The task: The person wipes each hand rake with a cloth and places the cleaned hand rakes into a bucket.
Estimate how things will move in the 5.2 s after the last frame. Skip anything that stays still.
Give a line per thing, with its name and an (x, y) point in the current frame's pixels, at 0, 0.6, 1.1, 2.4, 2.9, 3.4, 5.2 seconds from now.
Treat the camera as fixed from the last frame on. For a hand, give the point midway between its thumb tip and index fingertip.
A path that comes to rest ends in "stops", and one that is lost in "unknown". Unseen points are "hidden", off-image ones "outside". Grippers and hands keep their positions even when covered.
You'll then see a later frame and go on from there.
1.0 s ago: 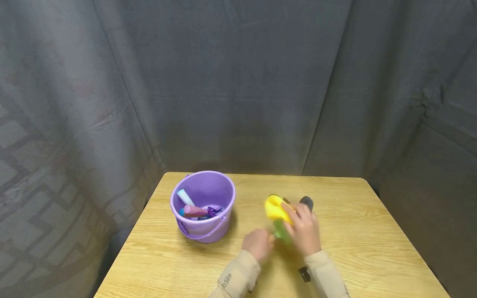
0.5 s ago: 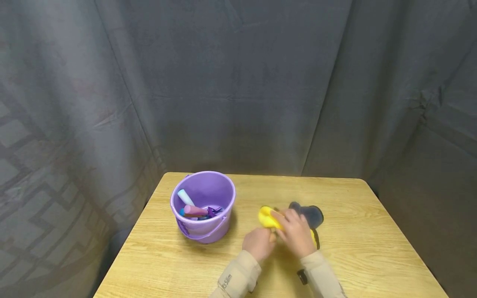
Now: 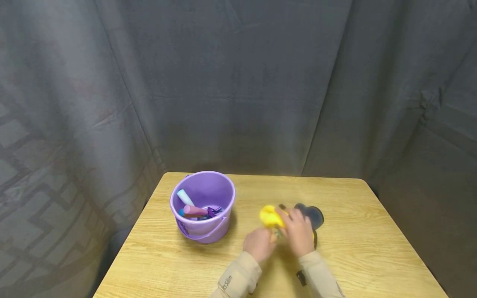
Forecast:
yellow cloth with gray backing: (287, 219) (295, 215) (299, 220) hidden hidden (274, 246) hidden
left hand: (274, 247) (276, 248) (278, 248) (280, 242) (279, 237) (276, 243) (277, 251)
right hand: (280, 220) (296, 211) (308, 208) unknown

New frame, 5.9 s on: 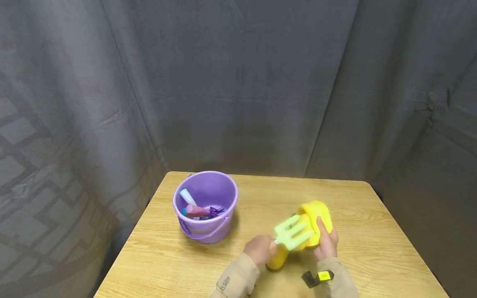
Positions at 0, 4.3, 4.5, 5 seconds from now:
yellow cloth with gray backing: (306, 232) hidden (292, 237) (300, 236)

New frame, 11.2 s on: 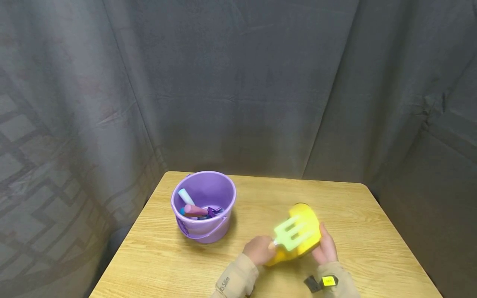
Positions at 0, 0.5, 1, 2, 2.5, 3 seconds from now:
light green hand rake with wooden handle: (282, 239) (283, 239) (280, 240) (277, 235) (273, 233) (265, 227)
left hand: (277, 254) (278, 255) (276, 256) (269, 254) (266, 252) (257, 247)

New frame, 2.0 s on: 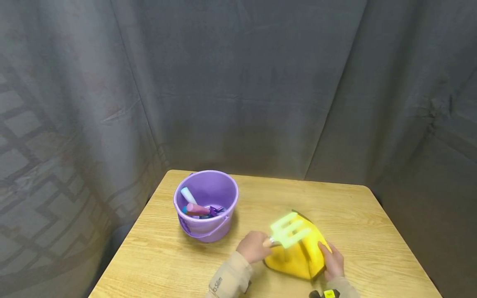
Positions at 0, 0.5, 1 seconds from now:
light green hand rake with wooden handle: (279, 236) (275, 234) (267, 227)
left hand: (271, 254) (267, 253) (259, 247)
right hand: (328, 243) (323, 248) (320, 252)

